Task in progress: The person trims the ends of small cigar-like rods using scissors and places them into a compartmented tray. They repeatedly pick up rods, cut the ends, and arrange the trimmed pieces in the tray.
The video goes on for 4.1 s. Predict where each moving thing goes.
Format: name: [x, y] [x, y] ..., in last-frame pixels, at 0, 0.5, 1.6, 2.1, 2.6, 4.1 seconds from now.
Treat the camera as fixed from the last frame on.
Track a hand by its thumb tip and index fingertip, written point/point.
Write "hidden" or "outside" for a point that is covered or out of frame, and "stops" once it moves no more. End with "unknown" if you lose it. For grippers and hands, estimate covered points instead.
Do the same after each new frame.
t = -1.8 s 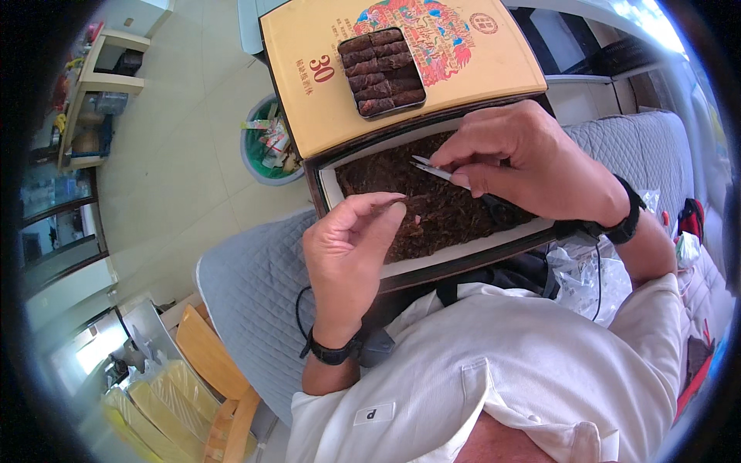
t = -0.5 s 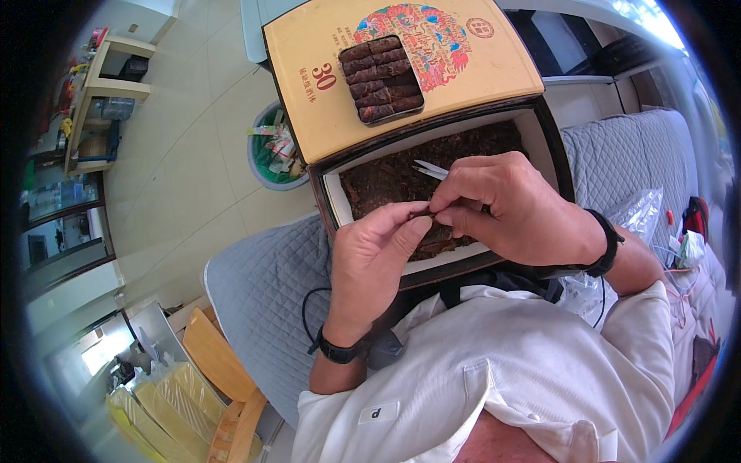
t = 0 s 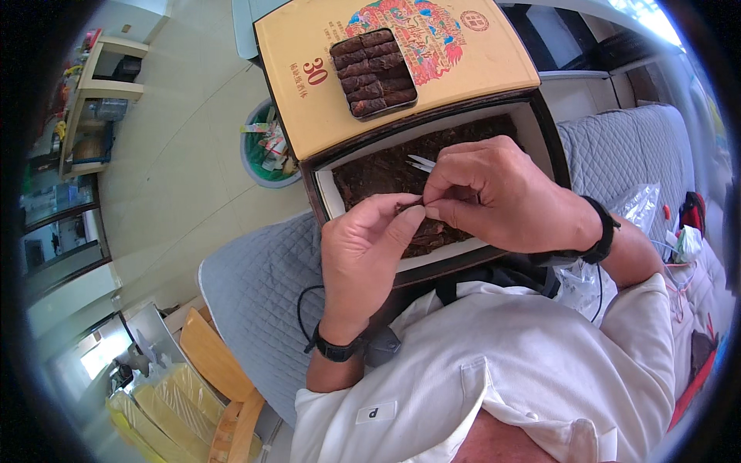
small scissors with black handles: [428, 167] [433, 169] [413, 159] [410, 159] [417, 167] [412, 166]
brown tobacco leaf with filler: [417, 208] [380, 217] [330, 205] [329, 207] [399, 208] [400, 215]
left hand: [412, 212]/[413, 197] [365, 206]/[370, 191] [305, 208]/[315, 188] [303, 208]/[312, 190] [384, 205]/[385, 187] [400, 215]/[400, 199]
right hand: [441, 208]/[440, 197] [466, 195]/[451, 175] [430, 204]/[411, 188] [435, 200]/[425, 191] [442, 204]/[429, 193] [427, 217]/[423, 208]

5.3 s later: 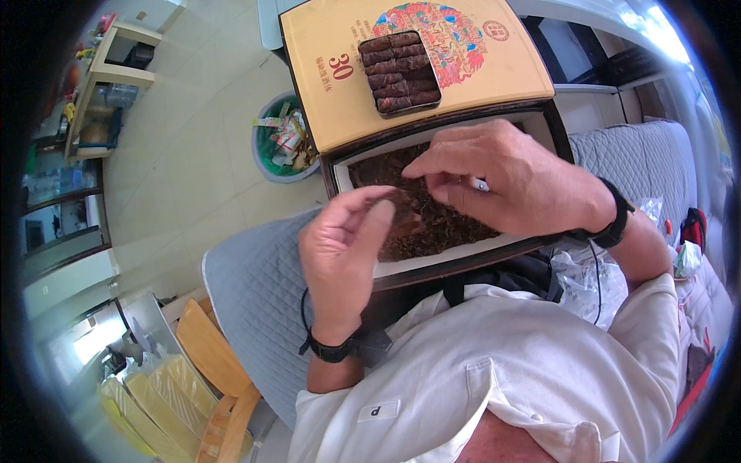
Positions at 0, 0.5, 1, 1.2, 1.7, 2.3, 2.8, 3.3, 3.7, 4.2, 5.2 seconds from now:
small scissors with black handles: [477, 184] [460, 178] [444, 172] [437, 169] [443, 168] [436, 166] [438, 167] [438, 167] [438, 168] [433, 165] [432, 163]
brown tobacco leaf with filler: [401, 212] [364, 212] [382, 211] [400, 211] [419, 205] [419, 207] [421, 209] [420, 212] [422, 213] stops
left hand: [381, 207]/[385, 191] [339, 208]/[347, 193] [357, 208]/[358, 190] [382, 210]/[383, 189] [420, 208]/[421, 184] [426, 218]/[428, 191] [424, 215]/[426, 194] [421, 218]/[426, 195] [421, 223]/[428, 197] stops
right hand: [450, 194]/[426, 182] [437, 185]/[418, 173] [441, 174]/[426, 163] [458, 174]/[445, 152] [455, 209]/[448, 194] [452, 210]/[448, 200] [454, 211]/[456, 198] [449, 223]/[453, 205] [452, 216]/[454, 204] [451, 227]/[449, 214] [449, 218]/[445, 206]

